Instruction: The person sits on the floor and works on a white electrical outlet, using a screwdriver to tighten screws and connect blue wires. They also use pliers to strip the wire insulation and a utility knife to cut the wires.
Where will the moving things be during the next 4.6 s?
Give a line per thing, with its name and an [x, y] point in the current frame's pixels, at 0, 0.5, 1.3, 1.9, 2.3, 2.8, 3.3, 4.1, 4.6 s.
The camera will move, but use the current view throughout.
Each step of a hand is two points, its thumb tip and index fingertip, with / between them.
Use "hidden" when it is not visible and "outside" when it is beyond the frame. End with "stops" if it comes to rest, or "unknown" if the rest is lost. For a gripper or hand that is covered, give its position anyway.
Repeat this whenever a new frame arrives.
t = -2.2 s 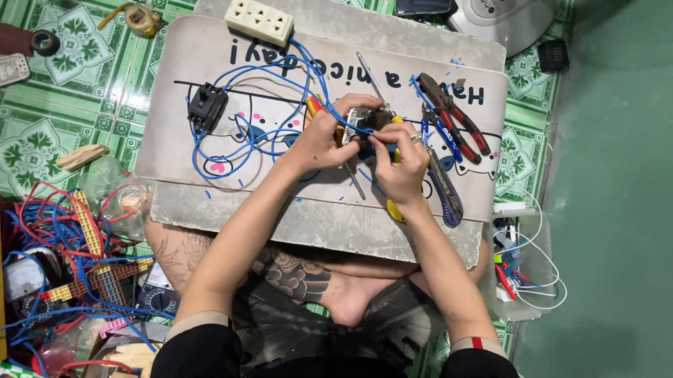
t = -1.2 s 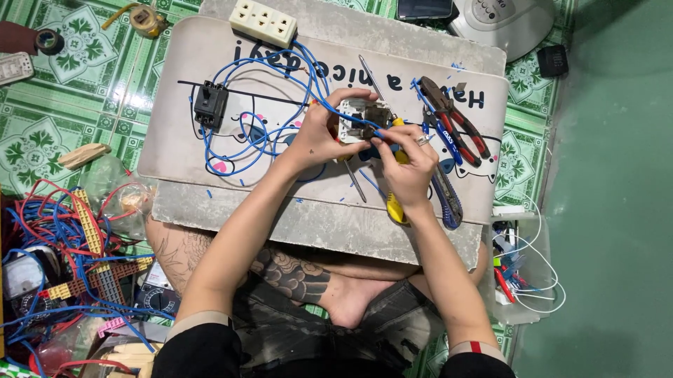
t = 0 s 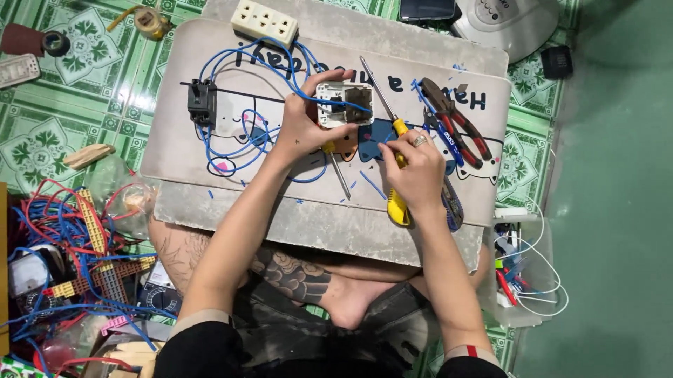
white electrical outlet plate: [345, 104] [351, 79] [333, 61] [324, 61] stops
long yellow and red screwdriver: [394, 119] [395, 122] [379, 136] [374, 141] [376, 142] [369, 144] stops
blue wires: [284, 76] [272, 62] [254, 57] [242, 52] [241, 54] [240, 51] stops
black circuit breaker: [202, 103] [187, 98] stops
left hand: [361, 126]/[344, 70] [348, 105]/[331, 51] [306, 70]/[308, 49] [311, 76]/[302, 51] [308, 77]/[298, 77] [311, 79]/[297, 83] stops
right hand: [381, 142]/[388, 146] [403, 143]/[414, 120] [395, 152]/[389, 140] [384, 155]/[383, 147] [385, 156]/[384, 149] [386, 156]/[379, 158] stops

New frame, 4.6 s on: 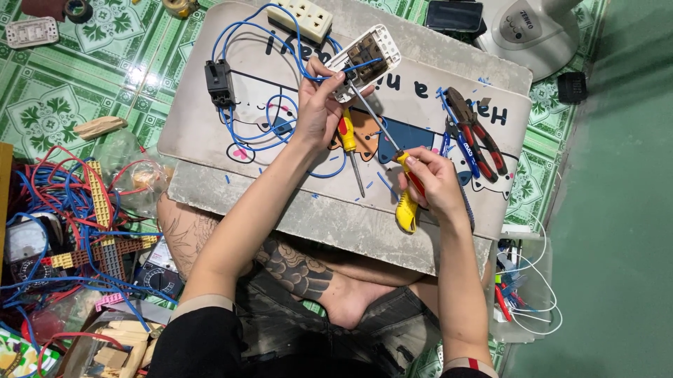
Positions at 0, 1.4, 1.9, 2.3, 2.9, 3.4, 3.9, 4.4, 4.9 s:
white electrical outlet plate: [363, 62] [353, 51] [359, 59] [354, 58] stops
long yellow and red screwdriver: [395, 146] [384, 145] [384, 147] [387, 147] [387, 148] [384, 148] [382, 147] stops
left hand: [343, 77]/[329, 78] [330, 71]/[319, 72] [339, 74]/[324, 71] [320, 67]/[319, 66] [330, 68]/[318, 71] stops
right hand: [408, 160]/[396, 163] [391, 170]/[396, 147] [390, 170]/[395, 149] [393, 169]/[395, 152] [393, 167]/[394, 151] [390, 167]/[391, 150] stops

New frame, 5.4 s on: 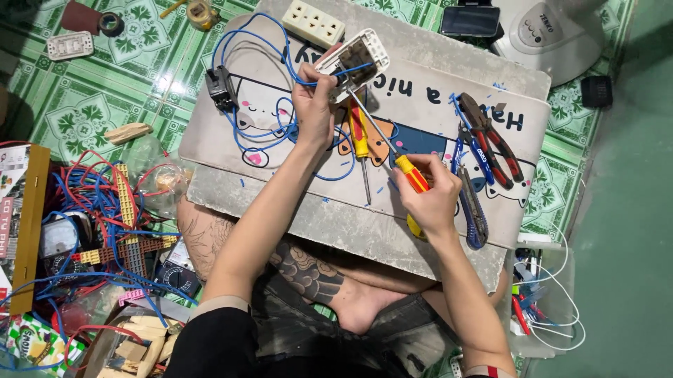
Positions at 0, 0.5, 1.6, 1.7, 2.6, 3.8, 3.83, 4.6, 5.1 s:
left hand: [335, 77]/[321, 84] [337, 77]/[325, 84] [338, 77]/[327, 85] [339, 78]/[327, 86] [339, 80]/[327, 87] [344, 81]/[334, 86] stops
right hand: [397, 171]/[407, 160] [394, 167]/[406, 157] [397, 166]/[396, 162] [395, 170]/[403, 154] [386, 170]/[401, 160] [393, 169]/[397, 158] [393, 169]/[399, 159] [392, 170]/[386, 171] [397, 169]/[394, 171]

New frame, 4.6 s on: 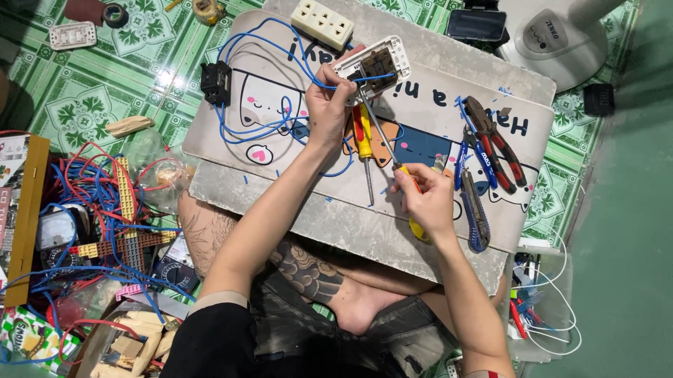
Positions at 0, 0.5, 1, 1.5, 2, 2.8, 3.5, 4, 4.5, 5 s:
long yellow and red screwdriver: [393, 156] [397, 157] [394, 155] [398, 155] [395, 157] [399, 162] [398, 158] [416, 146] [428, 141] [424, 144]
left hand: [355, 84]/[346, 89] [356, 85]/[345, 88] [353, 83]/[342, 89] [355, 86]/[345, 91] [358, 85]/[347, 89] [362, 79]/[345, 90] [372, 79]/[351, 90] [361, 77]/[348, 71] [370, 81]/[341, 51] [375, 86]/[348, 47]
right hand: [398, 172]/[392, 173] [403, 171]/[399, 173] [401, 171]/[397, 175] [403, 172]/[403, 167] [397, 174]/[400, 161] [403, 175]/[400, 163] [407, 173]/[400, 164] [423, 164]/[412, 157] [428, 158]/[424, 150] [422, 162]/[424, 150]

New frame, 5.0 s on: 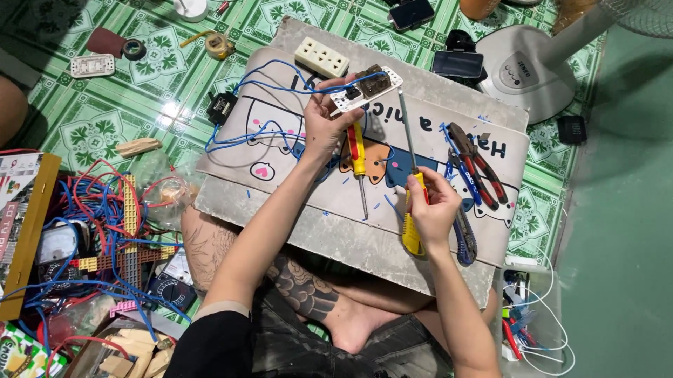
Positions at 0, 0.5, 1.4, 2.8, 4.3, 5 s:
white electrical outlet plate: [365, 89] [371, 94] [407, 135] [372, 101] [364, 105] [365, 105]
long yellow and red screwdriver: [413, 162] [409, 162] [442, 153] [416, 160] [406, 165] [405, 166]
blue wires: [282, 89] [283, 87] [319, 98] [323, 82] stops
black circuit breaker: [222, 107] [222, 107] [236, 96] [282, 99] stops
left hand: [368, 110]/[345, 78] [371, 106]/[353, 90] [410, 151]/[397, 126] [375, 116]/[348, 86] [372, 119]/[360, 91] [372, 119]/[354, 85]
right hand: [412, 178]/[413, 168] [408, 178]/[414, 166] [431, 176]/[444, 160] [420, 176]/[431, 166] [414, 185]/[412, 171] [416, 184]/[410, 170]

